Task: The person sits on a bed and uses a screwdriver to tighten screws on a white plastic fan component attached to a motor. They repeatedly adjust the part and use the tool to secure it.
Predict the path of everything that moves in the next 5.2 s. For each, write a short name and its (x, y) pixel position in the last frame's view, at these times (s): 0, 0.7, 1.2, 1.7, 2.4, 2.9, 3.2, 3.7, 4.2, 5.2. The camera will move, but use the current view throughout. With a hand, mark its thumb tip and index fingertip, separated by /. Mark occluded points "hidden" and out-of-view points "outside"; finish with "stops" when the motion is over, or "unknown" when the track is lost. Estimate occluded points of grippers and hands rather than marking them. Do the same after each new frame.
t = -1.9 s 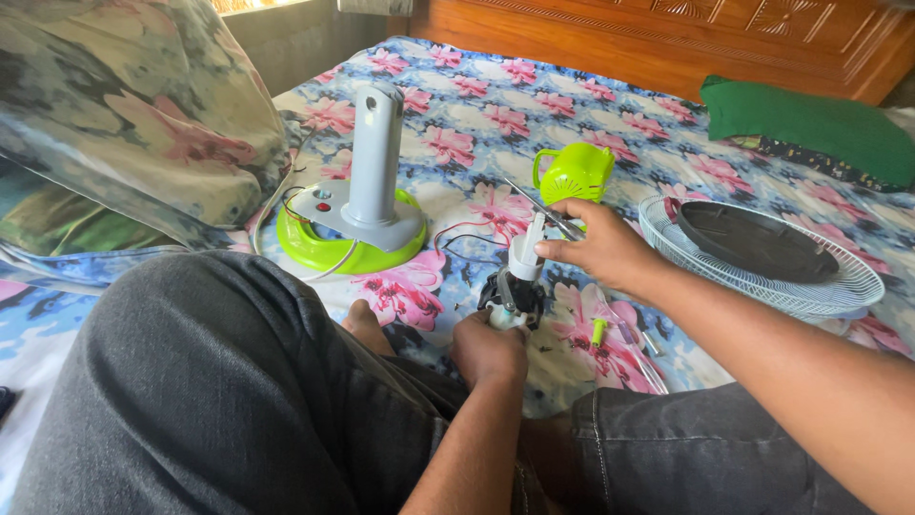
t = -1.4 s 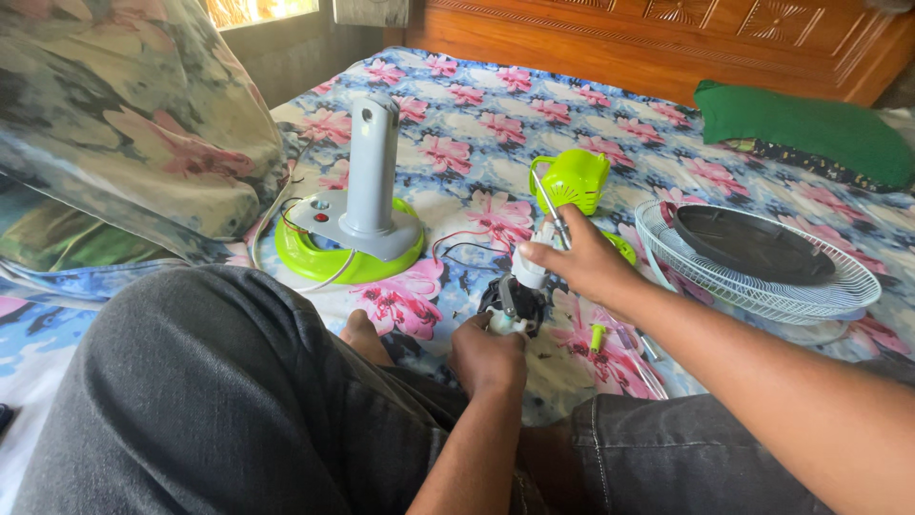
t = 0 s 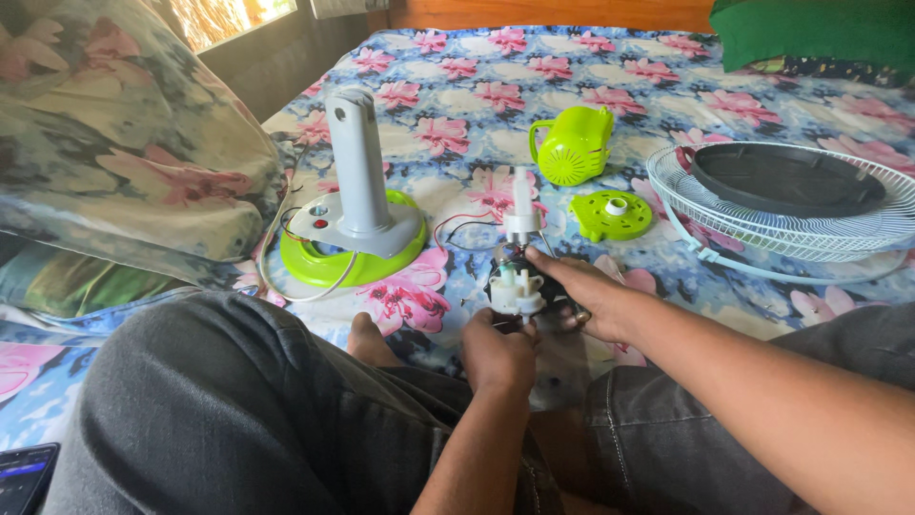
black fan motor with white plastic neck and gearbox: (519, 267) (535, 230) (532, 229) (532, 228) (530, 229) (533, 221) (543, 222) (541, 222) (544, 222) (516, 288)
metal screwdriver with dark handle: (549, 249) (571, 217) (571, 213) (574, 212) (570, 209) (571, 201) (578, 193) (579, 196) (579, 196) (559, 259)
left hand: (530, 324)/(519, 323) (541, 298)/(528, 301) (537, 293)/(516, 308) (533, 290)/(512, 289) (550, 295)/(533, 307) (549, 291)/(547, 296) (562, 291)/(575, 291) (565, 296)/(548, 303) (559, 297)/(559, 299) (515, 242)/(498, 239)
right hand: (530, 252)/(532, 282) (556, 216)/(554, 245) (555, 217)/(553, 242) (560, 216)/(556, 238) (556, 215)/(552, 235) (563, 208)/(556, 230) (575, 200)/(561, 226) (572, 206)/(563, 233) (575, 204)/(561, 231) (553, 270)/(553, 261)

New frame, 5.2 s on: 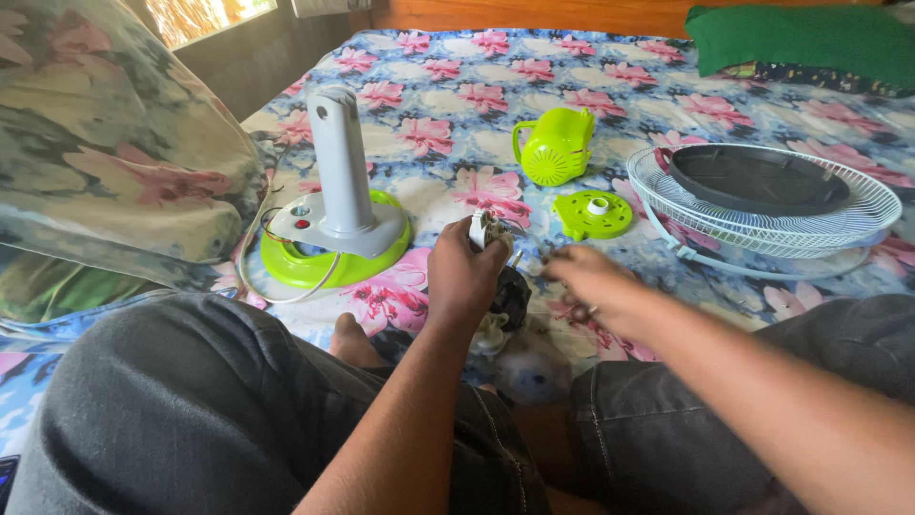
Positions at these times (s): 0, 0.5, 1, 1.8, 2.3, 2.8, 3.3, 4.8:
metal screwdriver with dark handle: (548, 257) (567, 254) (566, 258) (574, 259) (567, 259) (560, 254) (563, 257) (568, 252)
left hand: (504, 241)/(487, 237) (505, 244)/(482, 226) (503, 245)/(490, 235) (506, 246)/(478, 218) (505, 248)/(474, 220) (504, 248)/(479, 225) (501, 250)/(474, 227) (500, 247)/(481, 230)
right hand: (541, 268)/(541, 260) (578, 276)/(562, 250) (578, 273)/(580, 263) (581, 254)/(584, 270) (577, 266)/(579, 267) (574, 260)/(574, 265) (566, 265)/(568, 259) (575, 270)/(576, 251)

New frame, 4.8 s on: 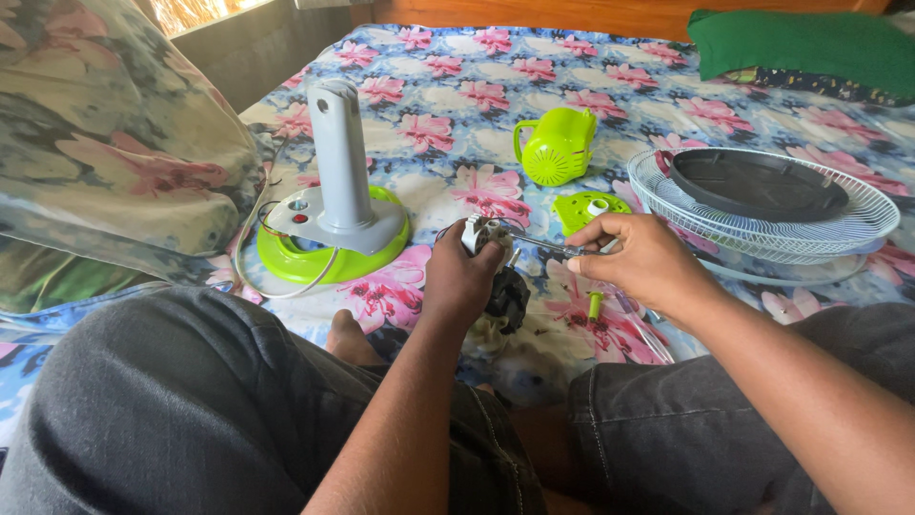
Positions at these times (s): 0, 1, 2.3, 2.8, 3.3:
left hand: (498, 246)/(479, 228) (502, 244)/(485, 228) (506, 244)/(480, 232) (513, 246)/(489, 229) (446, 222)/(458, 210)
right hand: (573, 270)/(574, 251) (565, 278)/(565, 262) (563, 269)/(561, 257) (564, 260)/(557, 275) (578, 280)/(584, 293)

